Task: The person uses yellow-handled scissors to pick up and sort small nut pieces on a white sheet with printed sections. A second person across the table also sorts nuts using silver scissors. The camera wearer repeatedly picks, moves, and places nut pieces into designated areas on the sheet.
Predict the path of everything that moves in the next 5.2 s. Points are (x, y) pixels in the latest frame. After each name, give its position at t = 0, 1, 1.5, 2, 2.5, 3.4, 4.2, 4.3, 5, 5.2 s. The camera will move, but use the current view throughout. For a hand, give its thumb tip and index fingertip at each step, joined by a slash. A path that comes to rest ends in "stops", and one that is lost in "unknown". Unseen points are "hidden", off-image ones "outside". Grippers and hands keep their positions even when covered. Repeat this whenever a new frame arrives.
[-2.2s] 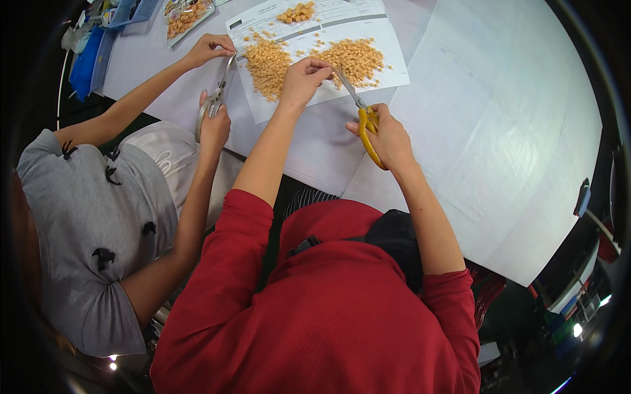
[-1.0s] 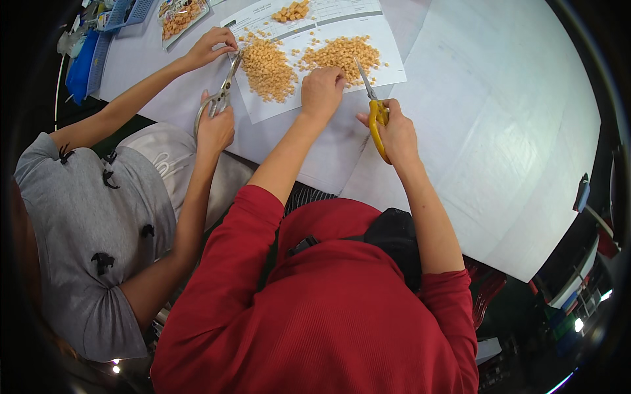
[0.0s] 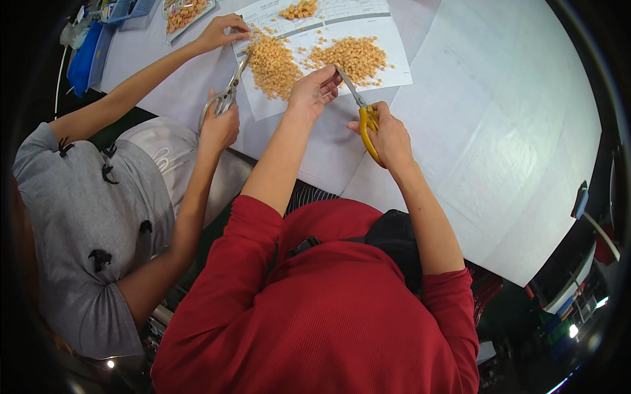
yellow-handled scissors: (366, 112) (365, 113) (379, 110) (370, 110) (370, 111) (370, 105) (426, 103) (421, 101) (357, 118) (355, 120)
left hand: (331, 67)/(333, 68) (330, 66)/(330, 62) (337, 62)/(336, 59) (337, 60)/(338, 60) (329, 58)/(329, 59) (316, 26)/(316, 22) (399, 43)/(397, 35) (398, 41)/(395, 34) (319, 73)/(327, 71) (318, 75)/(324, 73)
right hand: (347, 125)/(374, 113) (346, 125)/(374, 113) (360, 118)/(387, 112) (351, 120)/(379, 110) (353, 120)/(379, 113) (353, 116)/(379, 104) (411, 100)/(429, 106) (406, 99)/(424, 103) (340, 130)/(365, 113) (337, 131)/(363, 115)

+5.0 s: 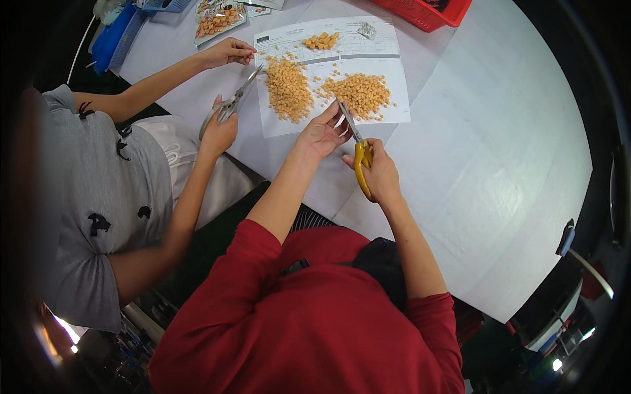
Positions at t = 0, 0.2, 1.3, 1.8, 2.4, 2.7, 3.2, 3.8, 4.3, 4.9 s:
left hand: (333, 103)/(340, 102) (331, 105)/(336, 104) (326, 109)/(326, 106) (327, 112)/(326, 108) (323, 108)/(324, 104) (324, 108)/(324, 102) (331, 109)/(329, 105) (327, 97)/(326, 99) (330, 100)/(329, 100) (329, 100)/(332, 100)

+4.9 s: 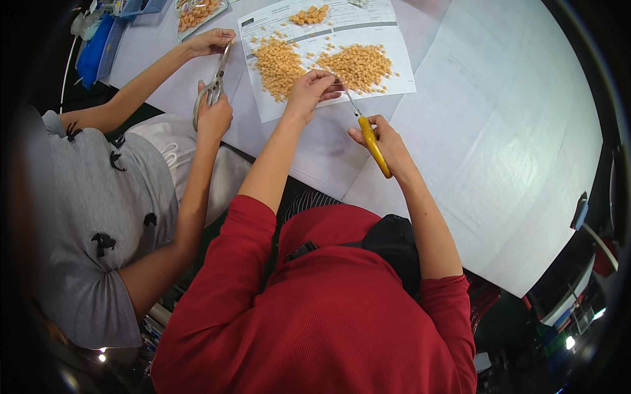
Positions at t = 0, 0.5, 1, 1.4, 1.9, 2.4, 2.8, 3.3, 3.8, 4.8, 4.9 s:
yellow-handled scissors: (364, 123) (365, 124) (379, 117) (378, 118) (368, 121) (365, 122) (364, 122) (365, 122) (363, 123) (378, 118) (374, 119)
right hand: (346, 132)/(366, 127) (350, 132)/(367, 128) (361, 124)/(380, 125) (361, 123)/(380, 124) (350, 131)/(375, 123) (347, 134)/(374, 121) (346, 134)/(373, 124) (348, 132)/(373, 124) (346, 134)/(372, 124) (360, 125)/(386, 120) (357, 127)/(383, 119)

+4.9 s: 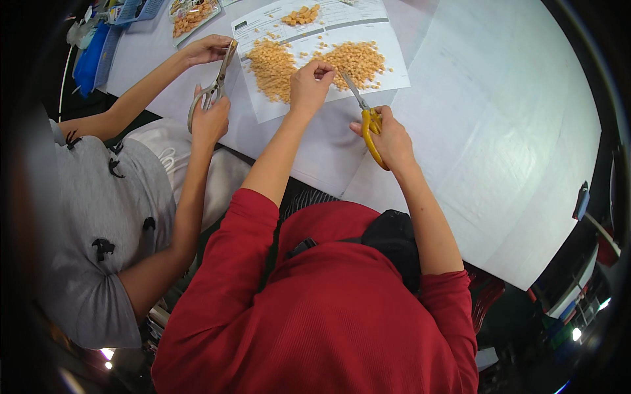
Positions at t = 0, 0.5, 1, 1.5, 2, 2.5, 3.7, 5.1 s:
yellow-handled scissors: (368, 115) (366, 117) (371, 115) (370, 113) (368, 113) (360, 112) (354, 127) (355, 127)
small yellow nut piece: hidden hidden hidden hidden hidden (327, 62) (323, 86) (324, 89)
left hand: (333, 73)/(331, 71) (333, 74)/(332, 72) (305, 28)/(304, 27) (314, 11)/(312, 12) (325, 12)/(321, 11) (320, 64)/(323, 60) (318, 90)/(321, 88) (320, 90)/(321, 89)
right hand: (351, 125)/(377, 115) (349, 128)/(376, 117) (355, 123)/(379, 117) (355, 120)/(378, 114) (354, 123)/(376, 113) (344, 124)/(370, 107) (338, 143)/(364, 124) (338, 140)/(365, 125)

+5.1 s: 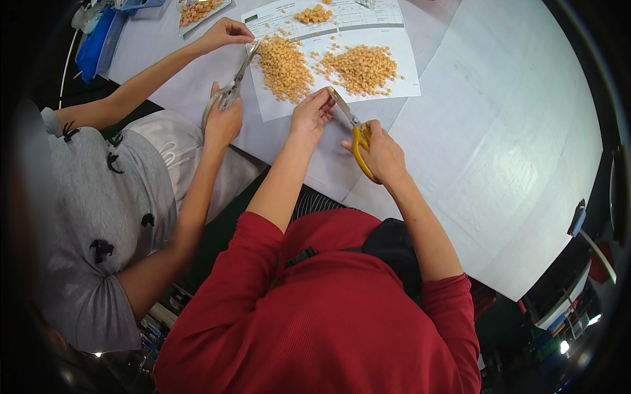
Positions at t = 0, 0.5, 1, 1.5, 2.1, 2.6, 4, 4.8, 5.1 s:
yellow-handled scissors: (359, 131) (360, 130) (363, 128) (362, 131) (362, 130) (363, 127) (367, 123) (376, 120) (374, 119)
left hand: (325, 90)/(327, 90) (328, 92)/(330, 92) (328, 88)/(331, 89) (329, 87)/(333, 86) (333, 89)/(332, 86) (334, 85)/(330, 75) (335, 76)/(334, 71) (336, 84)/(332, 85) (327, 73)/(325, 75)
right hand: (342, 144)/(369, 129) (344, 143)/(371, 132) (346, 141)/(372, 130) (344, 142)/(372, 129) (344, 141)/(373, 133) (346, 139)/(374, 127) (348, 134)/(375, 124) (359, 128)/(384, 122) (357, 127)/(383, 120)

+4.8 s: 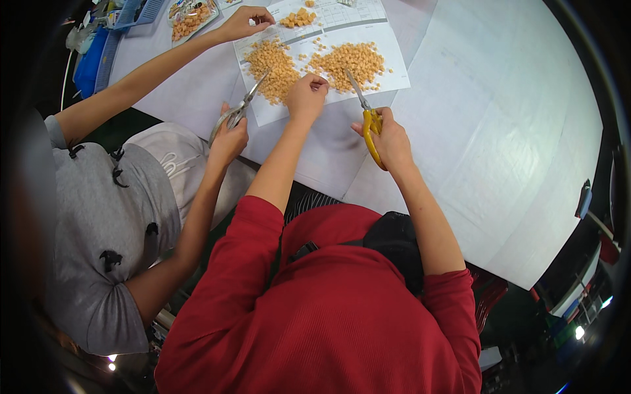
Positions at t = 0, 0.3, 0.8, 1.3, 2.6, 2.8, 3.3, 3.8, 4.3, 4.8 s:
yellow-handled scissors: (369, 115) (366, 114) (370, 114) (359, 117) (367, 115) (365, 113) (358, 114) (361, 108) (376, 111) (398, 134)
left hand: (327, 84)/(324, 85) (317, 74)/(316, 76) (321, 77)/(318, 74) (322, 69)/(327, 71) (328, 82)/(324, 85) (320, 70)/(322, 75) (324, 69)/(327, 71) (317, 54)/(316, 56) (313, 5)/(312, 5) (357, 74)/(355, 65)
right hand: (352, 125)/(377, 117) (349, 123)/(376, 115) (353, 122)/(378, 115) (342, 129)/(368, 115) (351, 124)/(376, 115) (346, 125)/(373, 113) (345, 129)/(370, 112) (345, 121)/(371, 110) (360, 125)/(379, 108) (386, 148)/(398, 132)

